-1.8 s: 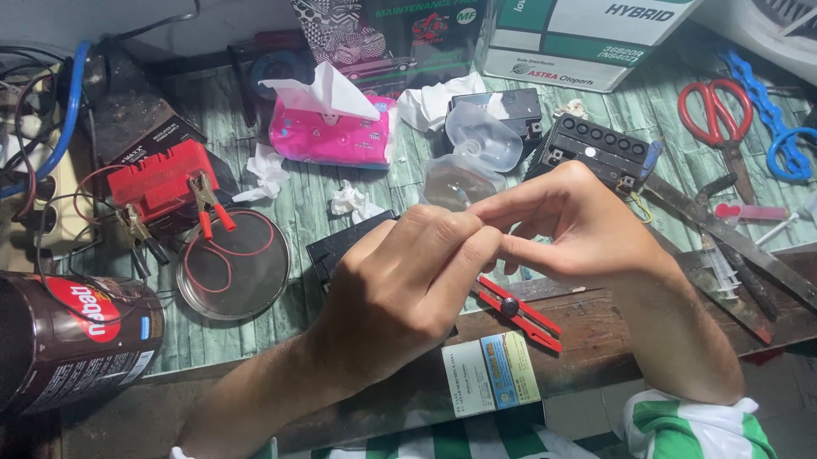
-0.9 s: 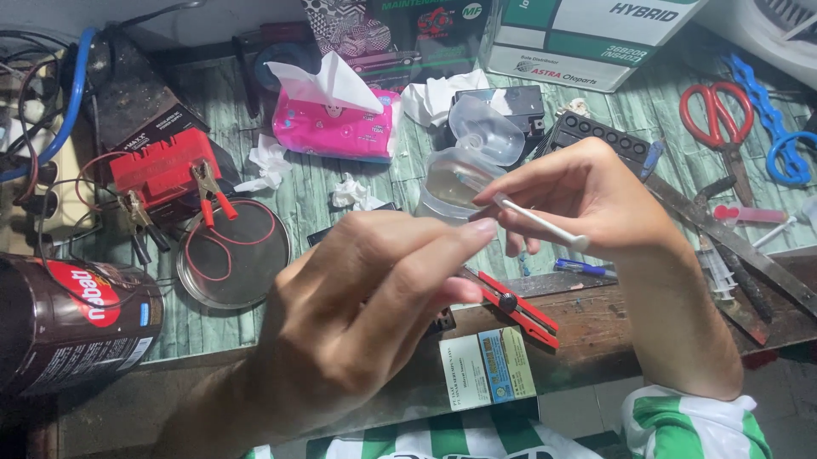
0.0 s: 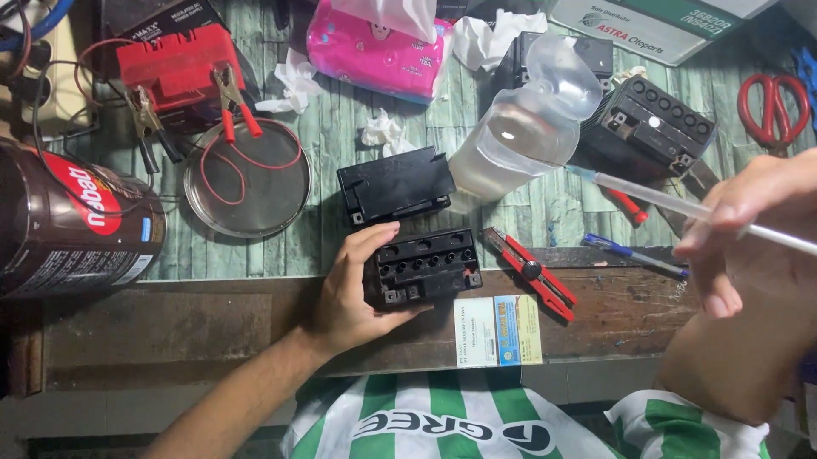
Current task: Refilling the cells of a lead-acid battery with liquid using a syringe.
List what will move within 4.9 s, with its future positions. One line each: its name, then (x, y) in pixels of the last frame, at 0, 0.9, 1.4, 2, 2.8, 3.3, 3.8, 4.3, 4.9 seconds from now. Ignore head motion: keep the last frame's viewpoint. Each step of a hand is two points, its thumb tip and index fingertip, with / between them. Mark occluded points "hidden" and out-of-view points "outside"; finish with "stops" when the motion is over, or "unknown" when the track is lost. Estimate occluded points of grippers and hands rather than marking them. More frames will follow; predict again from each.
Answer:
thin syringe with white plunger and blue tip: (709, 214) (570, 261) (533, 259) (517, 259) (479, 257) (486, 259) (479, 259) (469, 260) (534, 264)
right hand: (805, 267)/(718, 219) (702, 246)/(581, 263) (654, 239)/(532, 259) (642, 242)/(511, 264) (566, 255)/(472, 262) (551, 260)/(480, 261) (531, 257)/(483, 261) (510, 259)/(485, 264) (595, 278)/(559, 283)

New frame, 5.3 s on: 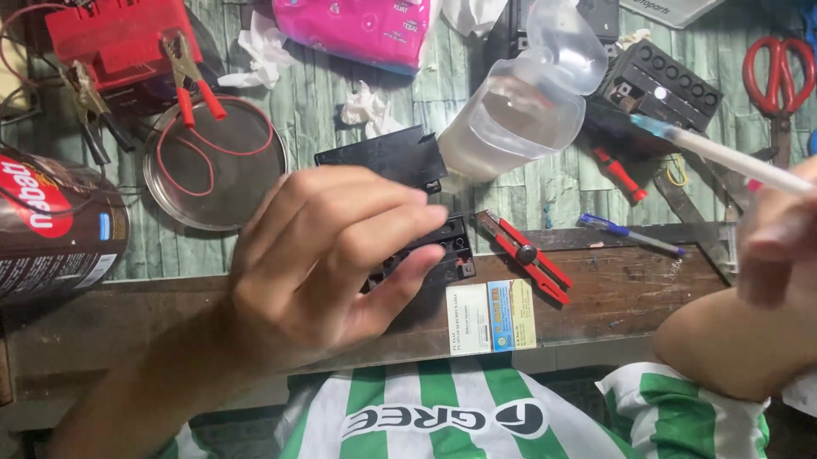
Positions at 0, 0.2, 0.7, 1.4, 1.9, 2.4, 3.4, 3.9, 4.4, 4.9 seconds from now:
thin syringe with white plunger and blue tip: (740, 162) (684, 127) hidden hidden hidden hidden hidden hidden (667, 236) (497, 296)
left hand: (439, 247)/(432, 210) (570, 150)/(621, 123) (619, 92)/(578, 112) (594, 0)/(597, 51) outside/(616, 40) outside/(684, 2) (690, 55)/(763, 66) (696, 108)/outside (453, 199)/(461, 172) (459, 307)/(453, 278)
right hand: (785, 258)/(739, 237) (711, 160)/(685, 117) (574, 125)/(548, 126) (569, 71)/(589, 102) (563, 72)/(590, 109) (571, 84)/(581, 111) (630, 156)/(616, 128) (684, 164)/(643, 168) (750, 368)/(641, 206) (479, 369)/(482, 325)

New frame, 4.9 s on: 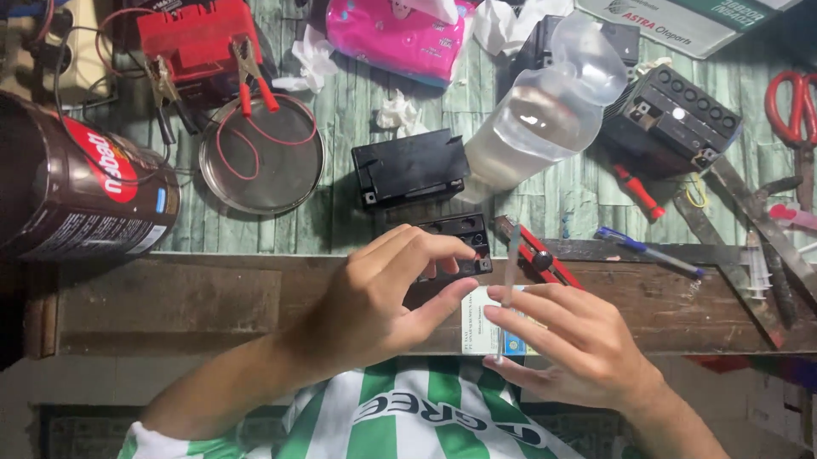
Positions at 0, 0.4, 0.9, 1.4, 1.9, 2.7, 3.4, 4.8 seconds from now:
thin syringe with white plunger and blue tip: (508, 288) (530, 340) (535, 301) (515, 275) (487, 248) (482, 237) (479, 237) (474, 243)
left hand: (472, 286)/(467, 258) (439, 293)/(412, 232) (448, 288)/(422, 224) (444, 285)/(422, 211) (440, 283)/(417, 213) stops
right hand: (487, 359)/(491, 313) (625, 457)/(531, 351) (649, 377)/(528, 298) (623, 331)/(501, 268) (551, 280)/(467, 249) (550, 248)/(464, 237) (540, 249)/(465, 236) (508, 263)/(472, 252)

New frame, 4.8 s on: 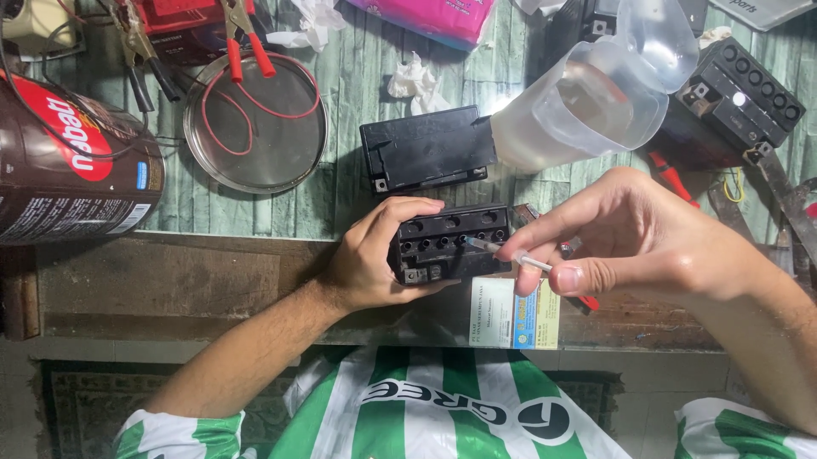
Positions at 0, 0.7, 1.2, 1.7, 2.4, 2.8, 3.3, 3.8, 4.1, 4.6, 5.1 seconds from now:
thin syringe with white plunger and blue tip: (508, 252) (501, 250) (510, 249) (765, 282) hidden hidden (714, 152) (774, 160) (767, 174) (761, 178) (754, 181)
left hand: (457, 281)/(434, 207) (458, 279)/(433, 207) (457, 285)/(430, 208) (467, 279)/(452, 237) (737, 107)/(767, 134) (712, 83)/(701, 124) (786, 57)/(727, 114) outside/(816, 117) outside/(809, 146) (810, 192)/(768, 214) (551, 307)/(563, 199)
right hand: (550, 282)/(503, 260) (535, 277)/(509, 262) (553, 276)/(520, 261) outside/(796, 373) (701, 168)/(660, 127) (657, 183)/(647, 150) (663, 156)/(692, 196) (691, 163)/(714, 196) (685, 160)/(712, 189) (733, 267)/(658, 196) outside/(694, 145)

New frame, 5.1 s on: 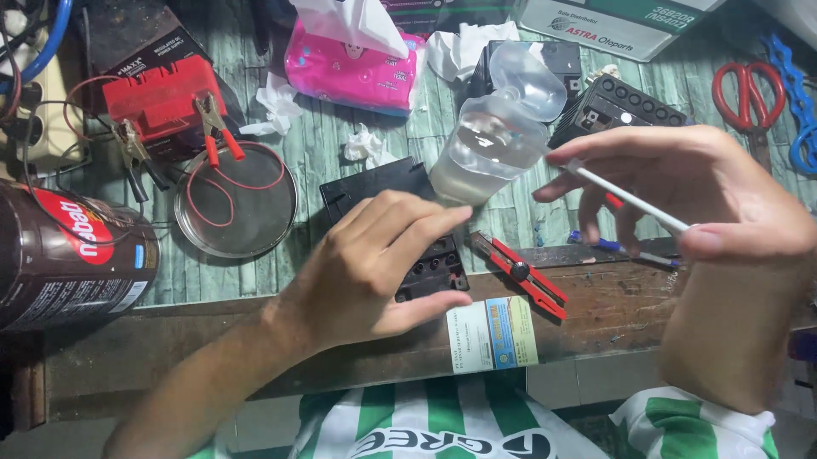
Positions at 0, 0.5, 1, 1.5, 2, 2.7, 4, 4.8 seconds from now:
thin syringe with white plunger and blue tip: (587, 175) (651, 222) (520, 280) (487, 284) (455, 280) (441, 278) (440, 270) (476, 274)
left hand: (475, 301)/(462, 211) (423, 317)/(395, 256) (412, 300)/(388, 244) (414, 306)/(387, 247) (417, 305)/(388, 246) (414, 302)/(388, 247) (411, 299)/(387, 248) (416, 306)/(387, 247)
right hand: (677, 236)/(556, 157) (718, 222)/(659, 231) (596, 265)/(519, 281) (559, 280)/(489, 289) (512, 298)/(449, 285) (499, 295)/(433, 285) (492, 285)/(433, 280) (539, 272)/(478, 286)

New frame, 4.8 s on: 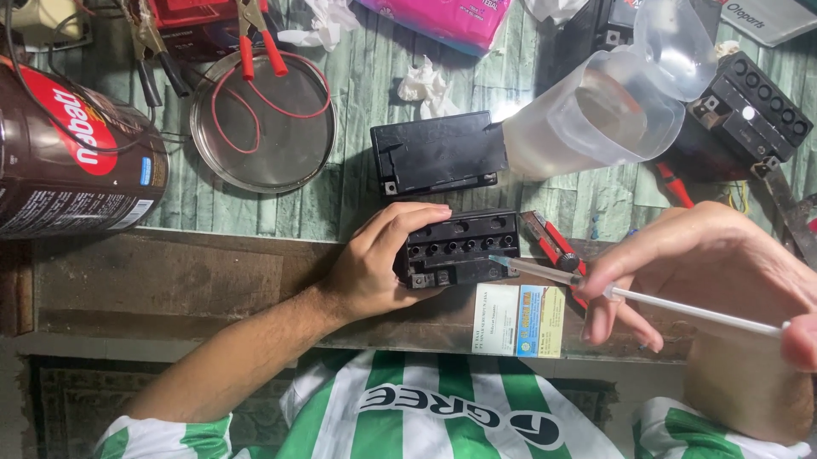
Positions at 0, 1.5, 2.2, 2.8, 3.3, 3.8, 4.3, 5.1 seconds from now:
thin syringe with white plunger and blue tip: (608, 291) (514, 269) (512, 271) (508, 270) (504, 268) (499, 263) (492, 260) (658, 287)
left hand: (462, 285)/(442, 213) (457, 284)/(443, 213) (458, 283)/(442, 213) (455, 282)/(441, 215) (455, 285)/(441, 214) (455, 283)/(442, 215) (455, 282)/(441, 214) (453, 329)/(429, 275)
right hand: (791, 342)/(578, 294) (597, 309)/(486, 274) (584, 312)/(484, 276) (566, 305)/(485, 277) (552, 302)/(490, 277) (540, 294)/(495, 277) (530, 289)/(495, 276) (772, 339)/(685, 304)

